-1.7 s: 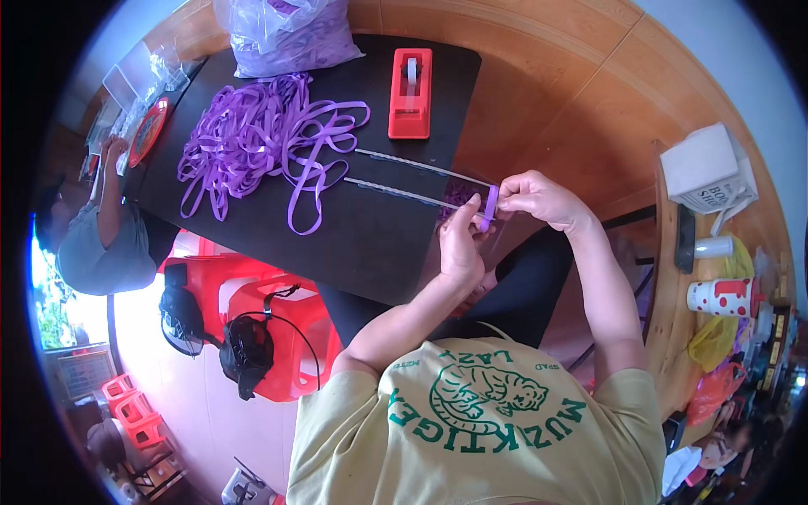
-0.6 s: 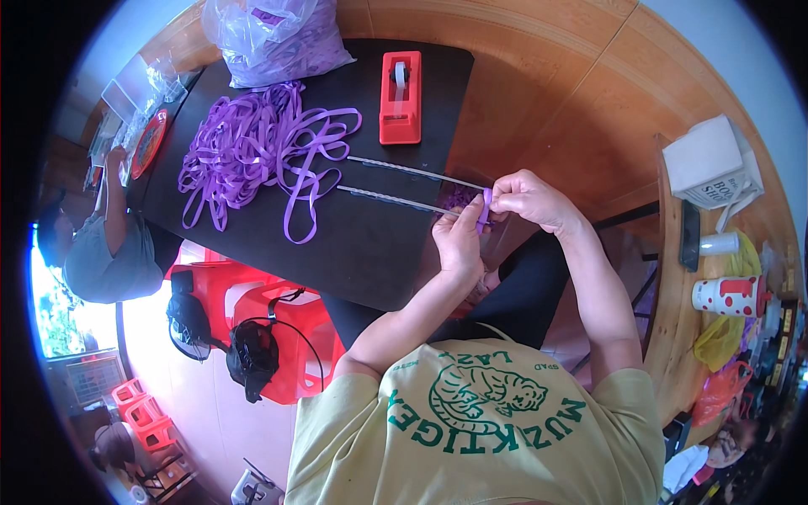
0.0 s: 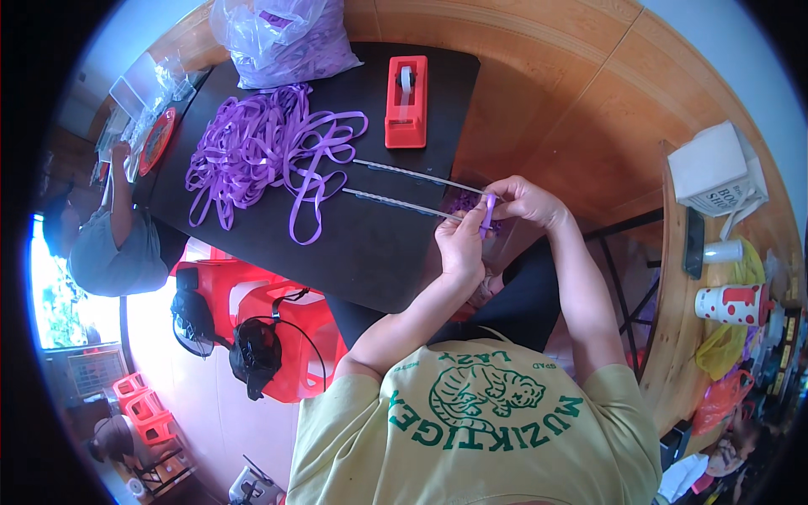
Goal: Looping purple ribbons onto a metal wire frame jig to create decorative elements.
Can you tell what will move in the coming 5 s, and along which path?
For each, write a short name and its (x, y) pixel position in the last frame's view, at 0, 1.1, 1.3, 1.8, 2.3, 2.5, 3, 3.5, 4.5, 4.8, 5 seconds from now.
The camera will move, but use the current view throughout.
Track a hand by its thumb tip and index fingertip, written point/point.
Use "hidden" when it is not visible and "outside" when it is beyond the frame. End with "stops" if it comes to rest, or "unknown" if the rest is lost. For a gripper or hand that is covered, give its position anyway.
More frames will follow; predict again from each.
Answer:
left hand: (478, 204)/(478, 218) (483, 218)/(482, 219) (483, 219)/(486, 215) (482, 218)/(486, 213) (486, 219)/(490, 214) (490, 219)/(493, 213) (491, 218)/(494, 213) (492, 218)/(493, 213) (486, 217)/(488, 217) stops
right hand: (491, 217)/(483, 211) (487, 207)/(478, 204) (490, 203)/(482, 204) (484, 197)/(471, 200) (487, 189)/(474, 192) (486, 198)/(478, 201) (486, 202)/(490, 203) (482, 204)/(489, 205) (511, 202)/(508, 200) (495, 201)/(480, 199) (495, 202)/(478, 201)

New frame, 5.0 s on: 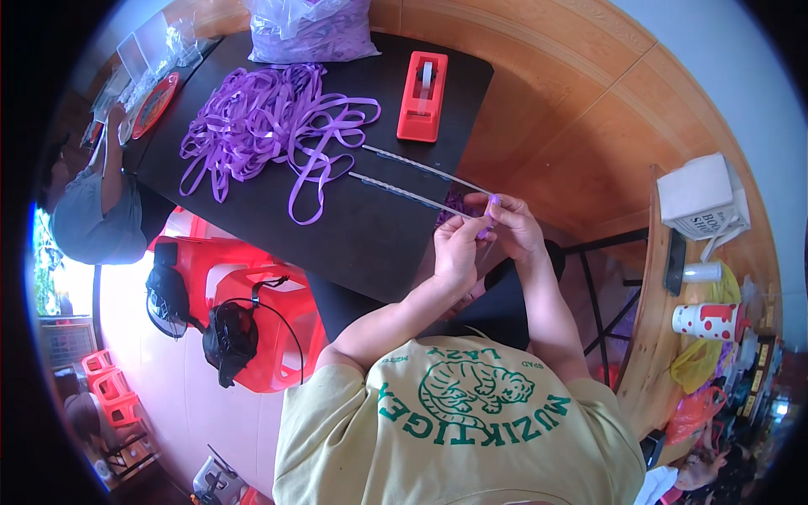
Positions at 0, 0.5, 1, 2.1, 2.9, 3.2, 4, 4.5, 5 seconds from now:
purple ribbon loop: (490, 215) (488, 217) (524, 206) hidden hidden hidden hidden hidden hidden
purple ribbon loop: (311, 178) (311, 178) (311, 178) (311, 178) (469, 214) (471, 250) (507, 267) (503, 258) (488, 210)
left hand: (482, 219)/(487, 218) (475, 239)/(483, 246) (463, 288)/(463, 294) (307, 111)/(308, 108) (536, 224)/(543, 207) (540, 314)/(550, 289) (500, 282)/(509, 278) (502, 276)/(507, 273) (481, 231)/(488, 229)
right hand: (494, 203)/(477, 201) (492, 204)/(500, 187) (523, 199)/(529, 192) (513, 197)/(509, 194) (551, 228)/(577, 200) (552, 335)/(568, 264) (526, 267)/(523, 250) (518, 244)/(514, 235) (500, 193)/(495, 185)

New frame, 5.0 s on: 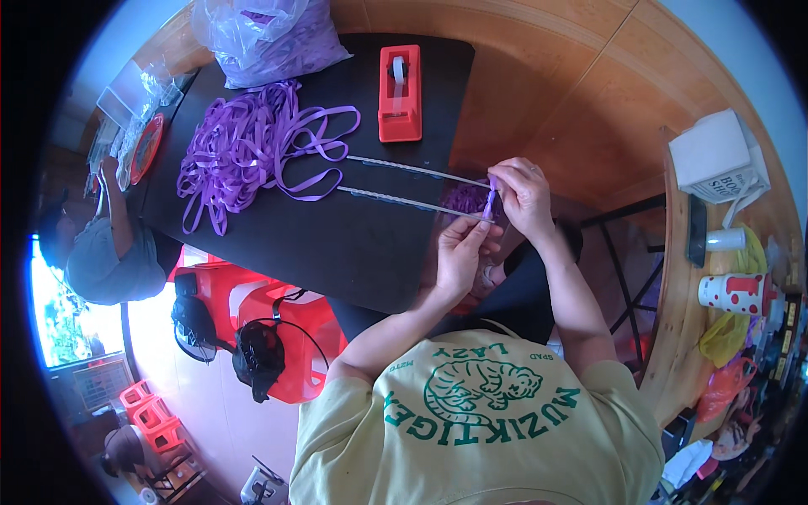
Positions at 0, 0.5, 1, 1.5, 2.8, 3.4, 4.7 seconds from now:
purple ribbon loop: (490, 201) (487, 208) (481, 234) (485, 225) (502, 159) (492, 188) (485, 207)
left hand: (485, 224)/(492, 221) (486, 224)/(485, 216) (484, 226)/(485, 225) (484, 231)/(485, 234) (515, 96)/(518, 105) (483, 262)/(488, 257) (483, 209)/(485, 205)
right hand: (501, 180)/(494, 174) (480, 237)/(471, 228) (475, 267)/(469, 265) (476, 278)/(470, 272) (488, 187)/(497, 196) (493, 166)/(494, 173) (503, 217)/(498, 215)

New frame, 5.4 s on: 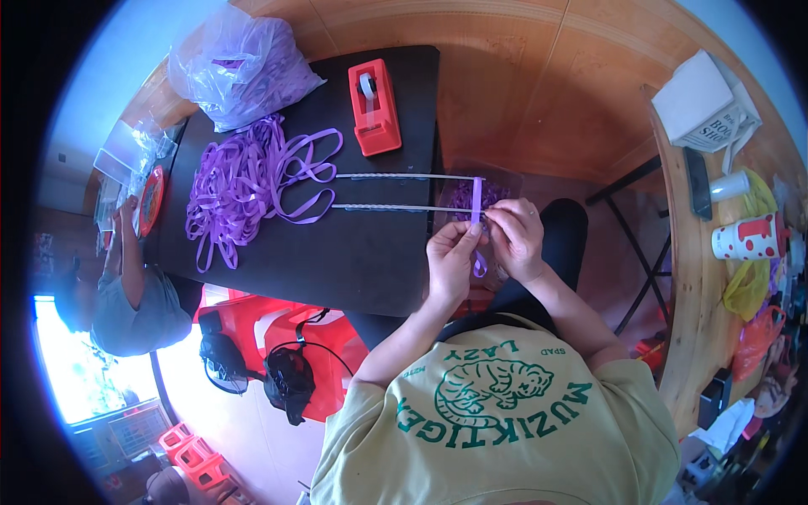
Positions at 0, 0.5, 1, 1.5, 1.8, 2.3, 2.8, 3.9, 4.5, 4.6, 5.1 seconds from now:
purple ribbon loop: (477, 217) (478, 216) (478, 204) (487, 172) (480, 170) (480, 180) (478, 189) (472, 196) (474, 197) stops
left hand: (474, 227)/(481, 230) (476, 227)/(484, 232) (474, 229)/(483, 238) (457, 223)/(474, 215) (482, 240)/(488, 235) (472, 197)/(473, 185) (476, 184)/(476, 166) (472, 187)/(477, 180) stops
right hand: (494, 221)/(493, 213) (489, 224)/(489, 214) (481, 231)/(478, 214) (474, 195)/(484, 196) (473, 162)/(473, 167) (473, 160)/(473, 167) (479, 168)/(475, 174) (485, 210)/(493, 204) (495, 194)/(495, 193) (498, 193)/(499, 189) (504, 210)/(495, 197)

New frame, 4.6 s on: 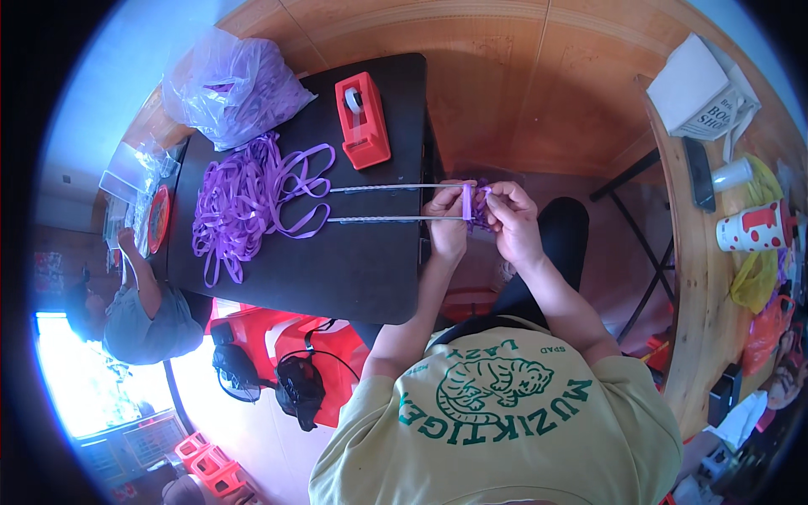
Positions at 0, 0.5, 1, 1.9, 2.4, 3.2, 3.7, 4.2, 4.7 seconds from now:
right hand: (490, 198)/(491, 194) (498, 214)/(489, 202) (485, 221)/(489, 205) (493, 204)/(495, 192) (497, 219)/(494, 201) (481, 218)/(487, 201) (488, 210)/(490, 205) (484, 220)/(489, 217) (484, 229)/(487, 225)

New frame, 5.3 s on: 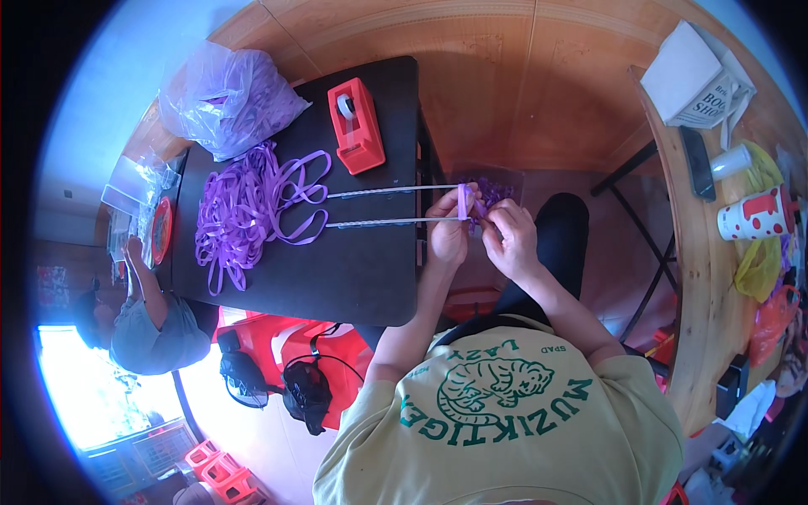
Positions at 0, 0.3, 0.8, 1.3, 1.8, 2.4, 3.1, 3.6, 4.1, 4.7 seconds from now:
left hand: (466, 198)/(470, 185) (465, 197)/(470, 189) (466, 204)/(471, 196) (467, 214)/(470, 206) (466, 225)/(468, 215) (460, 226)/(461, 221) (459, 226)/(463, 221) (465, 221)/(468, 221) (462, 226)/(465, 225) (467, 224)/(471, 224)
right hand: (488, 225)/(491, 223) (486, 222)/(490, 217) (483, 218)/(488, 212) (471, 226)/(479, 216) (475, 241)/(479, 228) (475, 236)/(479, 228) (474, 233)/(479, 221) (476, 236)/(481, 221) (484, 239)/(486, 224) (483, 185)/(480, 174)

